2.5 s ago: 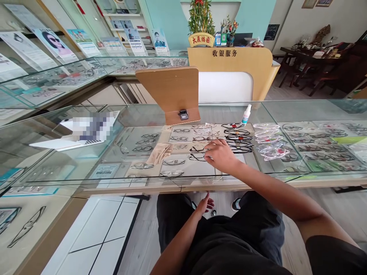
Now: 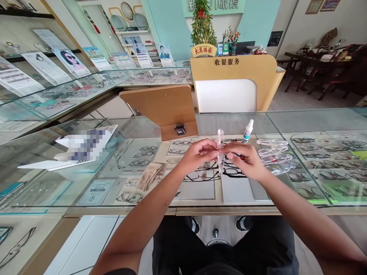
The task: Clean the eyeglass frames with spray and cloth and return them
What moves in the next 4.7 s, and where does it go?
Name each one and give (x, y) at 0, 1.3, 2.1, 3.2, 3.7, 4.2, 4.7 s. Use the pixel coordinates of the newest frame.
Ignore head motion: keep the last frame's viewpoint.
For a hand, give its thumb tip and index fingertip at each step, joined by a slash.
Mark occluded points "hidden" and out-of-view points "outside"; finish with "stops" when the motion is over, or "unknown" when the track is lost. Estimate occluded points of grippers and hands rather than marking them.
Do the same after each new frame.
clear pink-tinted eyeglasses: (221, 149) (224, 146) (232, 142) (307, 112) (309, 112) (239, 127) (225, 140)
small white spray bottle: (248, 130) (248, 130) (248, 130) (249, 123) (238, 116) (188, 140) (201, 147)
left hand: (220, 153)/(217, 150) (204, 140)/(206, 139) (208, 146)/(204, 135) (253, 133)/(248, 124) (241, 116)/(238, 111) (176, 125)/(193, 150) (204, 139)/(205, 149)
right hand: (226, 155)/(217, 154) (228, 152)/(232, 153) (234, 147)/(234, 147) (319, 110)/(303, 115) (324, 112)/(310, 113) (239, 133)/(243, 135) (227, 148)/(231, 149)

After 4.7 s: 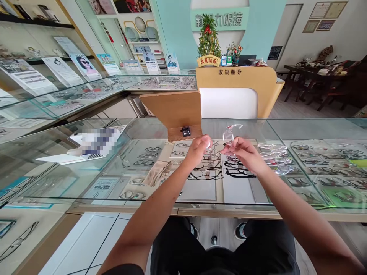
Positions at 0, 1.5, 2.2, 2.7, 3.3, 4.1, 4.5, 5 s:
clear pink-tinted eyeglasses: (229, 141) (245, 134) (246, 133) (246, 133) (246, 133) (244, 135) (245, 136) (250, 132)
small white spray bottle: (208, 145) (146, 130) (148, 136) (150, 140) stops
beige cleaning cloth: (157, 173) (157, 173) (157, 173) (157, 173) (155, 180) (151, 189) (156, 171) (232, 150)
left hand: (211, 138)/(210, 149) (158, 126)/(154, 125) (158, 131)/(138, 124) (203, 138)/(190, 132) (201, 133)/(189, 128) (170, 169)/(162, 170) (160, 154)/(158, 158) (200, 122)/(197, 124)
right hand: (231, 148)/(235, 149) (245, 136)/(249, 139) (247, 136)/(252, 138) (246, 136)/(250, 139) (246, 136)/(251, 139) (244, 139)/(249, 140) (247, 139)/(250, 139) (250, 136)/(253, 137)

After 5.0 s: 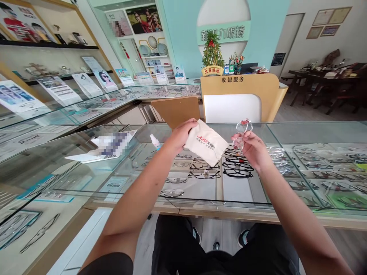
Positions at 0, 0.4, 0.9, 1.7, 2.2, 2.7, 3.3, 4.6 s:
clear pink-tinted eyeglasses: (241, 134) (245, 131) (241, 131) (237, 134) (234, 131) (233, 134) stops
beige cleaning cloth: (206, 142) (229, 139) (232, 143) (231, 152) (231, 144) (227, 148) (231, 146) (227, 150)
left hand: (197, 126)/(195, 127) (217, 132)/(215, 136) (227, 139)/(222, 146) (236, 146)/(233, 152) (237, 148)/(237, 142) (233, 144)/(232, 144) (238, 150)/(234, 149) (229, 142)/(230, 146)
right hand: (242, 138)/(245, 139) (244, 135)/(246, 137) (239, 137)/(243, 139) (235, 140)/(240, 142) (236, 139)/(232, 136) (233, 141)/(227, 140) (233, 139)/(229, 139) (231, 142)/(226, 142)

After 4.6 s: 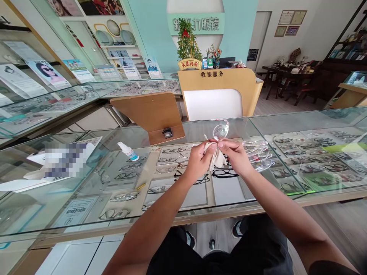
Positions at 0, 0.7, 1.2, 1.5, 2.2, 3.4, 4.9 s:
clear pink-tinted eyeglasses: (219, 136) (220, 134) (212, 137) (209, 138) (208, 139) (205, 138) (198, 134)
beige cleaning cloth: (216, 156) (215, 152) (201, 148) (202, 147) (202, 147) (205, 150) (199, 146)
left hand: (216, 144)/(217, 147) (214, 142)/(217, 148) (200, 134)/(206, 139) (202, 133)/(208, 137) (203, 134)/(207, 134) (207, 138)/(209, 145) (193, 135)/(199, 138)
right hand: (218, 144)/(212, 143) (220, 141)/(215, 141) (217, 145)/(212, 145) (215, 147)/(210, 148) (213, 149)/(211, 154) (213, 152)/(212, 158) (204, 143)/(206, 151)

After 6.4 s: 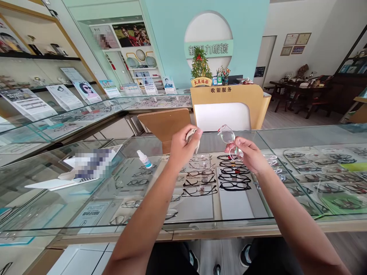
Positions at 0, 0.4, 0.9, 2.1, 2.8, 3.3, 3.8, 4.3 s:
clear pink-tinted eyeglasses: (231, 144) (228, 141) (212, 114) (211, 102) (208, 102) (209, 102) (209, 101) (212, 103)
beige cleaning cloth: (193, 137) (190, 133) (183, 124) (180, 124) (178, 124) (178, 124) (178, 122) (181, 125)
left hand: (201, 129)/(201, 135) (224, 143)/(224, 122) (210, 121)/(193, 100) (199, 114)/(181, 98) (197, 115)/(179, 97) (197, 114)/(179, 95) (198, 115)/(180, 97) (200, 117)/(181, 100)
right hand: (236, 141)/(234, 149) (235, 143)/(232, 153) (229, 120)/(228, 107) (229, 114)/(237, 93) (227, 115)/(232, 97) (227, 115)/(234, 97) stops

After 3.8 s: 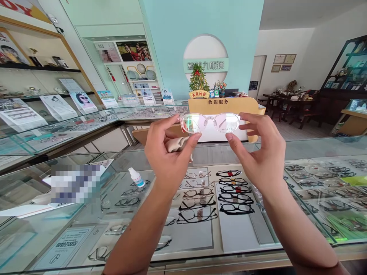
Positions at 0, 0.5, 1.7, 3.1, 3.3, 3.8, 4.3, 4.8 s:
beige cleaning cloth: (177, 144) (179, 146) (180, 146) (181, 147) (183, 144) (182, 146) (185, 146) (189, 150)
left hand: (198, 135)/(179, 118) (200, 138)/(181, 120) (201, 136)/(181, 120) (201, 137)/(180, 121) (201, 134)/(184, 120) (200, 136)/(179, 119) (204, 136)/(185, 117) (206, 141)/(183, 122)
right hand: (229, 137)/(237, 118) (232, 137)/(238, 119) (228, 139)/(237, 120) (228, 138)/(235, 117) (228, 137)/(236, 116) (240, 128)/(233, 117) (242, 123)/(234, 123) (241, 123)/(236, 126)

